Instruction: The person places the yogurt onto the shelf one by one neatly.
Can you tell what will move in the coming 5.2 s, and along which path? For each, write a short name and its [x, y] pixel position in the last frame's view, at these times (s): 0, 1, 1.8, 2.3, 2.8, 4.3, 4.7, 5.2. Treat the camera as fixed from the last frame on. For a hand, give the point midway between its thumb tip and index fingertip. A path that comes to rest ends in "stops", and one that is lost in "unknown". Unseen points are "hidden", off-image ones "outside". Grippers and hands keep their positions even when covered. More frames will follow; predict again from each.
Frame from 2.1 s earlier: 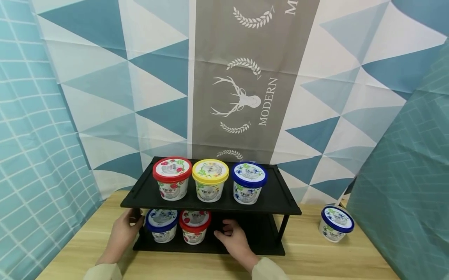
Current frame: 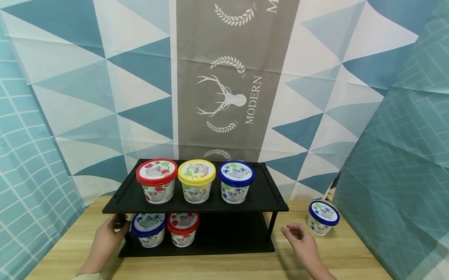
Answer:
blue-lidded yogurt cup: [322, 218] [322, 218] [322, 218] [322, 218] [323, 218] [322, 223] [323, 225] [321, 227]
right hand: [282, 228] [325, 235] [332, 232] [334, 229] [329, 226] [324, 225] [325, 227] [322, 229]

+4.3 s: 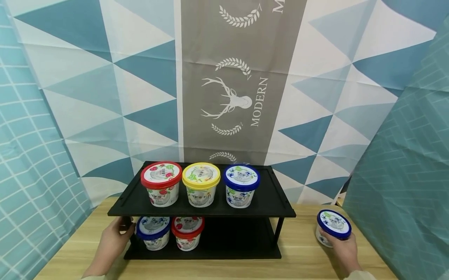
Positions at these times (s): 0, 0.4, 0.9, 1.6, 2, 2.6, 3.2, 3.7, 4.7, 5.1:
blue-lidded yogurt cup: [332, 229] [332, 231] [330, 234] [322, 239] [316, 241] [307, 244] [300, 244] [296, 244] [284, 245] [278, 243]
right hand: [334, 232] [335, 234] [331, 236] [324, 242] [318, 245] [308, 247] [302, 246] [297, 248] [284, 249] [277, 247]

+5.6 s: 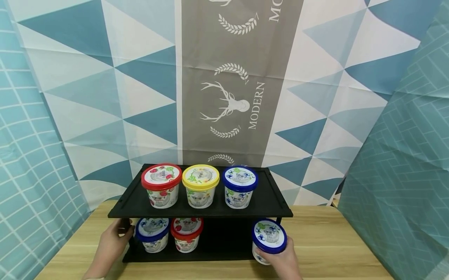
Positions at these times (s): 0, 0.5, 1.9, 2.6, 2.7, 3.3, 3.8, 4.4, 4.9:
blue-lidded yogurt cup: [269, 242] [265, 239] [254, 237] [248, 236] [247, 236] [240, 234] [234, 233] [226, 234] [222, 232]
right hand: [267, 243] [264, 240] [252, 238] [247, 236] [245, 235] [238, 232] [231, 231] [223, 232] [220, 230]

